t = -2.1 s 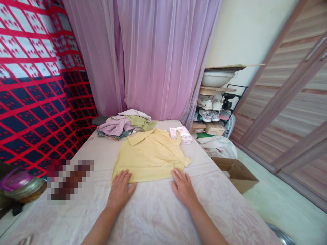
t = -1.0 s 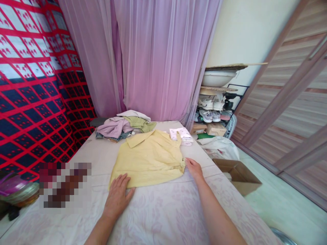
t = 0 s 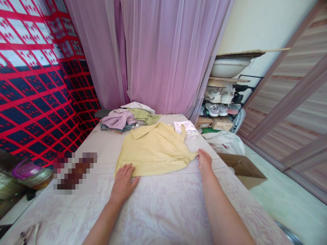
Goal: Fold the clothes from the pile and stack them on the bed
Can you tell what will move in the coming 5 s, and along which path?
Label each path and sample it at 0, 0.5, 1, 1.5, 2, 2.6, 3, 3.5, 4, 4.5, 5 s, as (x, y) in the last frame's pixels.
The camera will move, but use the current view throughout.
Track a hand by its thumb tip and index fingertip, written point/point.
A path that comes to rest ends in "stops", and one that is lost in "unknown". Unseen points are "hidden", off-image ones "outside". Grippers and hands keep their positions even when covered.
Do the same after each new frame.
yellow shirt: (154, 150) (154, 150) (153, 152) (153, 150) (152, 151) (152, 150) (153, 151) (154, 149) (155, 157) stops
left hand: (137, 177)/(135, 169) (137, 177)/(135, 169) (137, 177)/(135, 169) (137, 177)/(135, 169) (137, 177)/(135, 169) (134, 178)/(135, 168) (126, 178)/(131, 167) (124, 173)/(128, 167) (123, 170)/(120, 175) (125, 163)/(123, 163) (126, 163)/(122, 160)
right hand: (197, 151)/(197, 149) (186, 158)/(183, 157) (187, 158)/(183, 158) (186, 154)/(184, 150) (180, 159)/(177, 160) (184, 172)/(180, 159) (187, 166)/(180, 160) (186, 160)/(181, 158) (190, 163)/(191, 168) (187, 160)/(187, 164) (186, 162)/(188, 162)

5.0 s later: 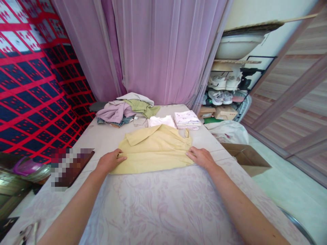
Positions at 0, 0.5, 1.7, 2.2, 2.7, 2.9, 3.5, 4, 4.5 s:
left hand: (125, 157)/(121, 154) (120, 156)/(118, 154) (149, 166)/(146, 155) (139, 164)/(135, 154) (139, 164)/(135, 154) unknown
right hand: (187, 153)/(189, 154) (193, 149)/(192, 147) (160, 170)/(157, 158) (183, 161)/(179, 152) (191, 159)/(186, 152) (203, 159)/(200, 156) (200, 156)/(200, 152) (183, 163)/(179, 154) (183, 160)/(180, 155)

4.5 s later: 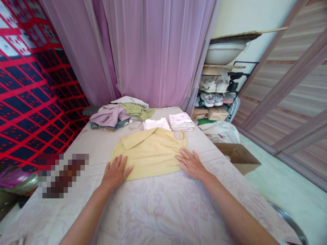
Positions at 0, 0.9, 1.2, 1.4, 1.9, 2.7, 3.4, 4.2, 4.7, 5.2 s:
yellow shirt: (151, 154) (154, 156) (151, 157) (151, 158) (150, 159) stops
left hand: (130, 167)/(126, 157) (129, 149)/(130, 146) (128, 145)/(129, 144) (130, 145)/(130, 144) (124, 141)/(127, 143) (121, 137)/(123, 138) (127, 136)/(127, 136) (125, 136)/(123, 135) (121, 138)/(119, 132) (123, 139)/(119, 132)
right hand: (179, 162)/(175, 157) (177, 139)/(173, 137) (171, 134)/(169, 129) (171, 133)/(169, 133) (173, 132)/(170, 132) (172, 136)/(170, 138) (170, 135)/(169, 136) (172, 136)/(171, 137) (183, 137)/(183, 136) (188, 131)/(188, 133)

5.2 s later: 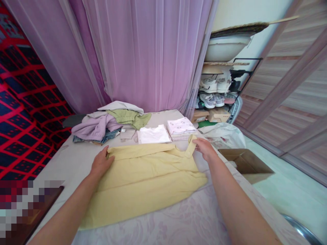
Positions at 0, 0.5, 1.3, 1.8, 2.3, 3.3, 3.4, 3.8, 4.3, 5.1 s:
right hand: (191, 141)/(191, 143) (195, 143)/(198, 139) (191, 151)/(188, 150) (190, 158)/(184, 155) (194, 153)/(194, 152) (178, 158)/(177, 158) (178, 157)/(177, 157) (178, 158)/(177, 154) (182, 152)/(181, 153) (174, 165)/(174, 157)

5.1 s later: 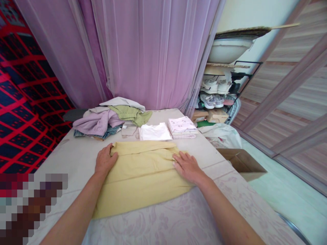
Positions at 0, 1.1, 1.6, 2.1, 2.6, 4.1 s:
yellow shirt: (146, 176) (142, 176) (143, 184) (144, 182) stops
left hand: (116, 152)/(112, 144) (113, 149)/(111, 148) (111, 176)/(113, 171) (107, 173)/(113, 167) (101, 172)/(110, 169) (155, 175)/(157, 167)
right hand: (175, 162)/(175, 154) (175, 147)/(173, 146) (183, 160)/(179, 161) (184, 161)/(181, 162) (185, 167)/(178, 168) (178, 156)/(173, 148)

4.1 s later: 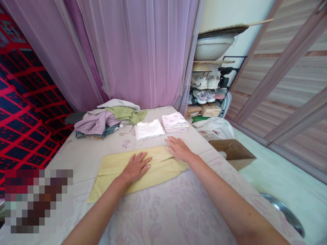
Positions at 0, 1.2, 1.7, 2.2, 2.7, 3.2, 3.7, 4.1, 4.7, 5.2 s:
yellow shirt: (141, 170) (144, 170) (143, 170) (143, 170) (144, 170) (144, 169) (140, 170) (141, 169) (138, 169) (133, 173)
left hand: (149, 166)/(151, 159) (128, 165)/(127, 156) (138, 159)/(136, 152) unknown
right hand: (169, 147)/(166, 141) (183, 151)/(179, 150) (170, 146)/(168, 140) (165, 152)/(166, 144) (158, 160)/(158, 152) (168, 160)/(167, 152) (184, 151)/(183, 147) (181, 148)/(184, 153) (181, 147)/(183, 147) (162, 145)/(164, 145)

